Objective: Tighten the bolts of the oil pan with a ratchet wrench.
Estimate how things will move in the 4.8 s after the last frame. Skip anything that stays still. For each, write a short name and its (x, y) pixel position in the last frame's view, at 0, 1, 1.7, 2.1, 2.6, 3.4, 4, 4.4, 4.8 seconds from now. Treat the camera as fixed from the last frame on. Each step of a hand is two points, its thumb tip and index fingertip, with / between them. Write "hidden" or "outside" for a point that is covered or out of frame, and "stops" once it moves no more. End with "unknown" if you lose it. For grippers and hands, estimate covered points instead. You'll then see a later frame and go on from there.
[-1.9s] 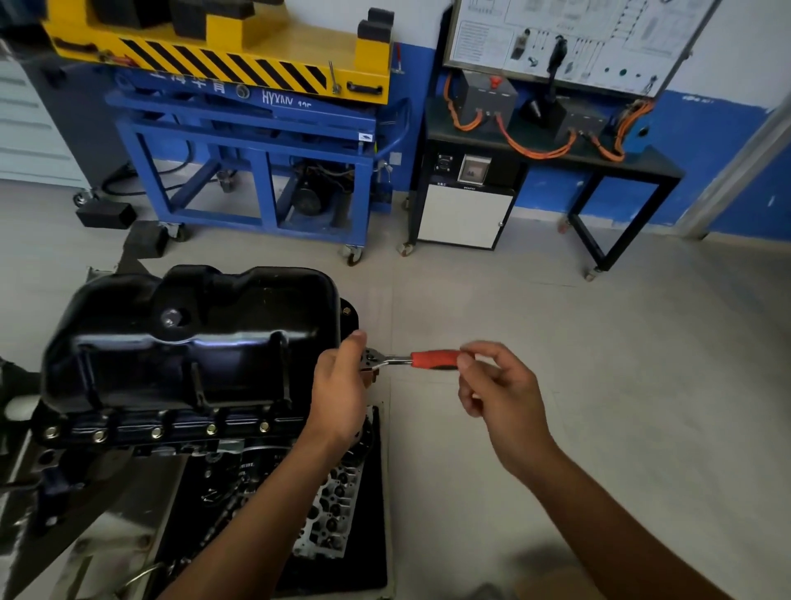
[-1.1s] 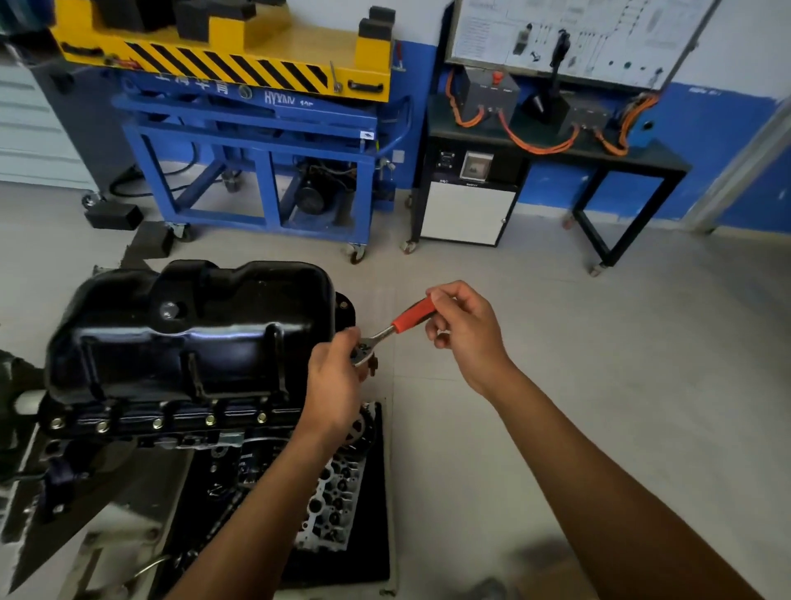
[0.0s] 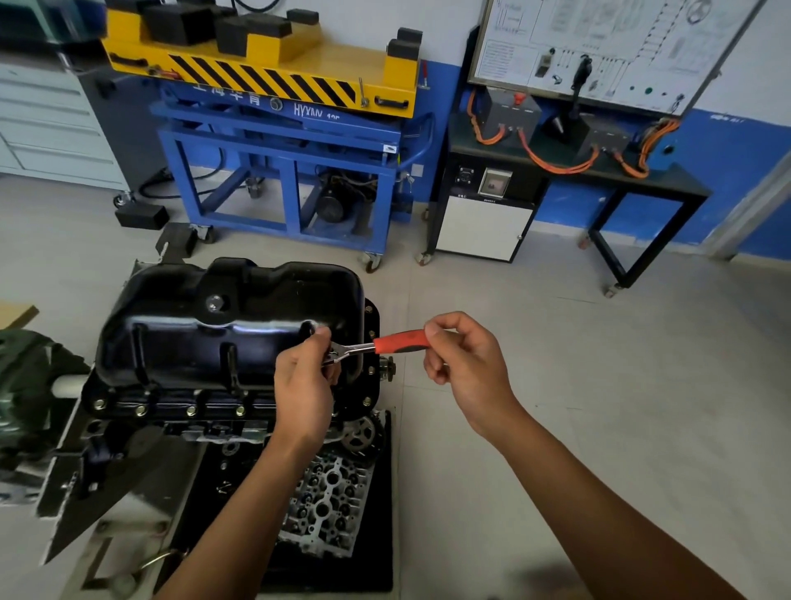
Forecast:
red-handled ratchet wrench: (379, 345) (385, 363) (357, 361) (368, 403) (394, 345) (383, 408) (403, 364) (375, 332) (386, 415)
left hand: (321, 328)/(331, 375) (328, 324)/(352, 347) (311, 318)/(331, 325) (345, 325)/(364, 336) (356, 330)/(383, 321) (370, 330)/(390, 328) (364, 335)/(388, 315) (362, 329)/(382, 313) (359, 327)/(384, 325)
right hand: (427, 327)/(423, 336) (432, 349)/(428, 362) (400, 366)/(412, 367) (380, 463)/(411, 441) (436, 359)/(437, 340) (364, 426)/(412, 434) (411, 391)/(427, 362) (386, 319)/(387, 326) (352, 408)/(401, 407)

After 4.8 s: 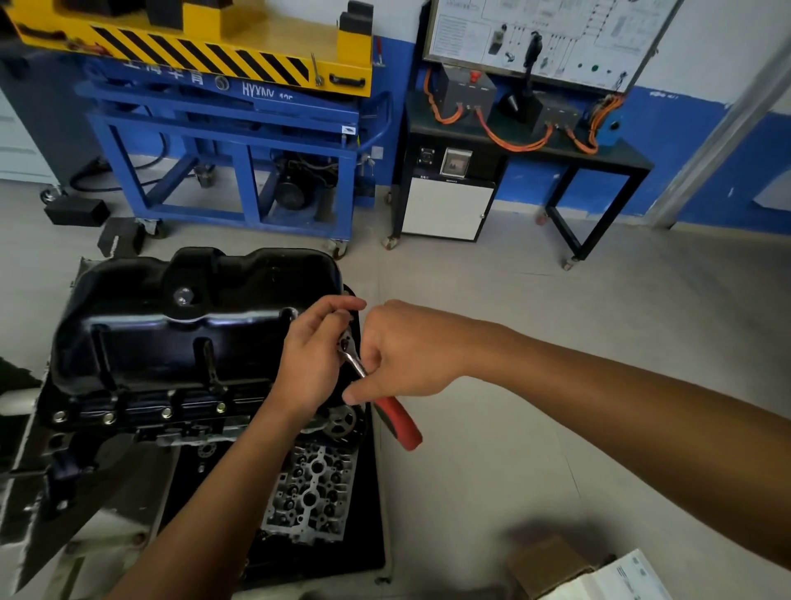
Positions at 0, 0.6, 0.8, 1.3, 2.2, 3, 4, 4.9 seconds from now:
red-handled ratchet wrench: (377, 395) (394, 359) (380, 324) (365, 361) (368, 340) (369, 417) (354, 309) (358, 405)
left hand: (341, 310)/(366, 306) (347, 310)/(381, 297) (358, 315)/(388, 293) (339, 303)/(364, 302) (346, 318)/(374, 310) (339, 308)/(362, 322) (324, 313)/(343, 301) (338, 315)/(363, 325)
right hand: (343, 391)/(393, 385) (393, 377)/(405, 352) (394, 324)/(397, 318) (348, 366)/(389, 366) (378, 332)/(382, 328) (332, 398)/(362, 399) (365, 326)/(363, 324) (350, 439)/(382, 413)

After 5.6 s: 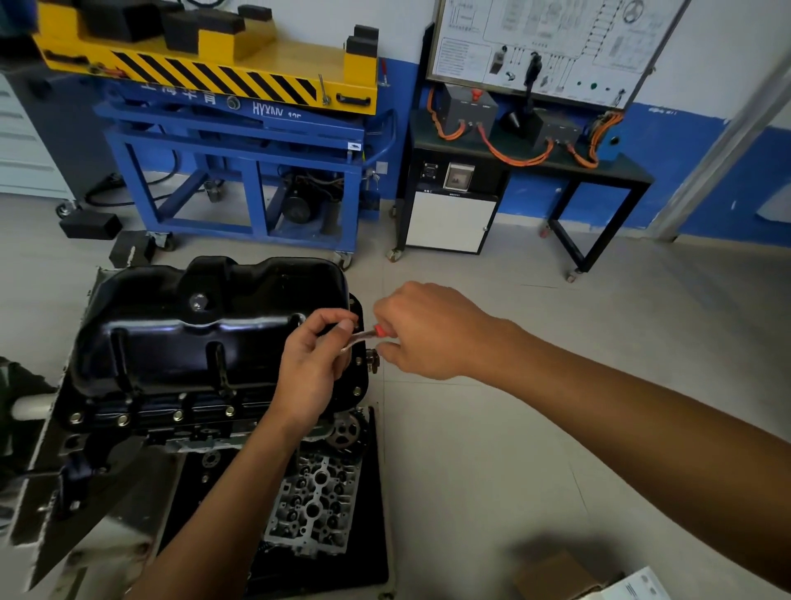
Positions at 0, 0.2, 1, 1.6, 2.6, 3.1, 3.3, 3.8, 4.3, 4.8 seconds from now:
red-handled ratchet wrench: (378, 332) (377, 377) (385, 337) (369, 394) (369, 318) (379, 406) (382, 385) (369, 327) (383, 358) (382, 347)
left hand: (347, 319)/(359, 322) (353, 316)/(369, 328) (380, 332)/(397, 324) (358, 318)/(374, 331) (359, 327)/(372, 302) (343, 315)/(372, 325) (340, 319)/(366, 330) (358, 325)/(379, 323) (361, 321)/(371, 324) (349, 323)/(372, 322)
right hand: (377, 341)/(393, 336) (365, 396)/(413, 400) (396, 329)/(403, 326) (351, 407)/(402, 406) (379, 320)/(386, 327) (352, 392)/(399, 406) (359, 392)/(408, 388) (370, 325)/(392, 327) (373, 366)/(413, 366) (380, 363)/(408, 353)

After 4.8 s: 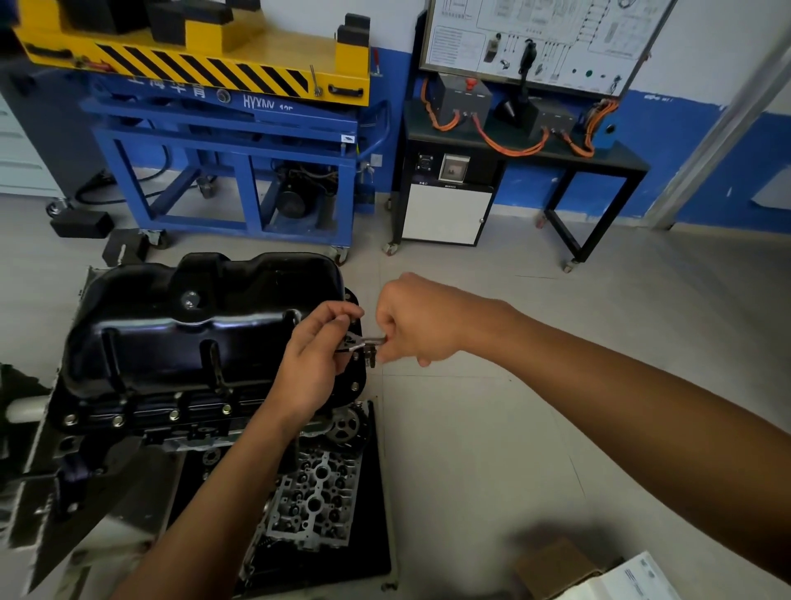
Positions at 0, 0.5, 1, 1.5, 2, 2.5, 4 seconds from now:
red-handled ratchet wrench: (378, 341) (360, 311) (373, 394) (382, 360) (350, 309) (365, 412) (354, 421)
left hand: (345, 318)/(368, 317) (364, 314)/(371, 287) (339, 307)/(362, 320) (344, 315)/(368, 316) (359, 319)/(377, 315) (337, 310)/(361, 324) (333, 313)/(353, 328)
right hand: (377, 358)/(405, 347) (368, 314)/(378, 318) (339, 380)/(382, 382) (379, 381)/(399, 361) (371, 303)/(365, 309) (326, 403)/(369, 392) (319, 414)/(343, 394)

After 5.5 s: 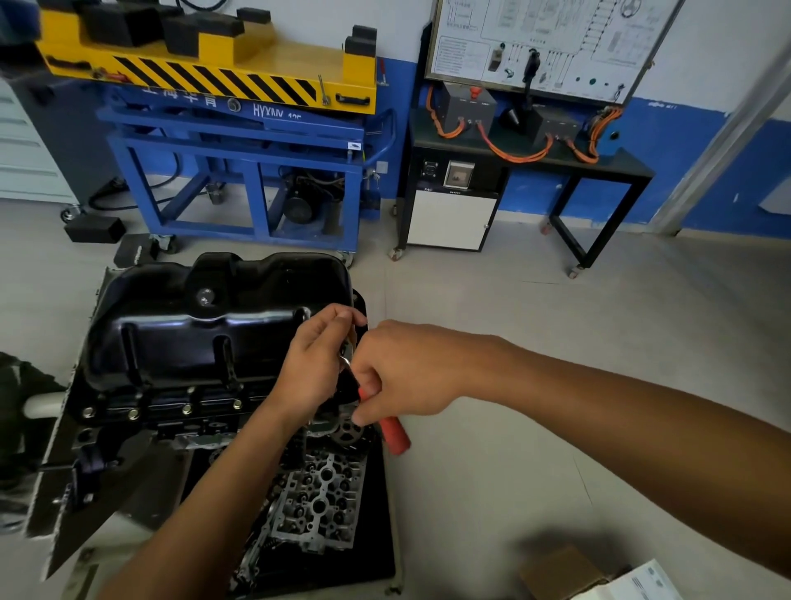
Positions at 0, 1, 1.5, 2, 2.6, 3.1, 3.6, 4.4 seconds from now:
red-handled ratchet wrench: (367, 396) (379, 368) (374, 386) (387, 316) (378, 380) (362, 410) (393, 351) (364, 419)
left hand: (346, 311)/(366, 328) (345, 306)/(363, 313) (347, 314)/(369, 316) (371, 322)/(390, 313) (353, 307)/(369, 316) (353, 313)/(374, 319) (355, 313)/(379, 318) (342, 312)/(363, 330)
right hand: (351, 414)/(382, 401) (369, 379)/(404, 378) (361, 402)/(396, 395) (392, 316)/(403, 315) (362, 396)/(411, 384) (330, 401)/(374, 416) (391, 368)/(413, 349) (337, 416)/(380, 412)

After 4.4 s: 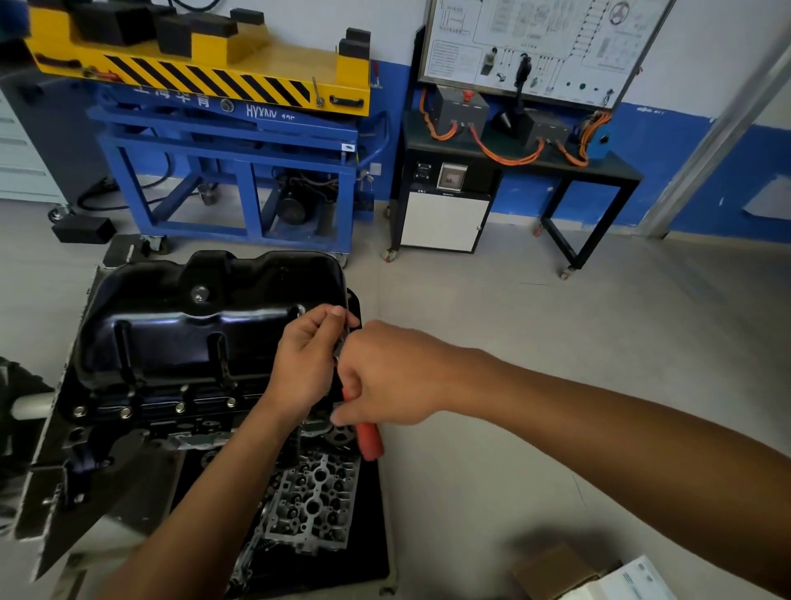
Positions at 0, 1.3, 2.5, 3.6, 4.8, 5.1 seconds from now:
red-handled ratchet wrench: (358, 414) (379, 321) (364, 304) (369, 310) (387, 336) (363, 309)
left hand: (336, 309)/(358, 328) (348, 309)/(362, 315) (353, 306)/(364, 296) (358, 315)/(373, 304) (355, 315)/(375, 310) (352, 317)/(365, 299)
right hand: (332, 412)/(374, 407) (380, 328)/(394, 327) (377, 302)/(384, 305) (373, 306)/(387, 314) (387, 354)/(407, 338) (373, 306)/(378, 315)

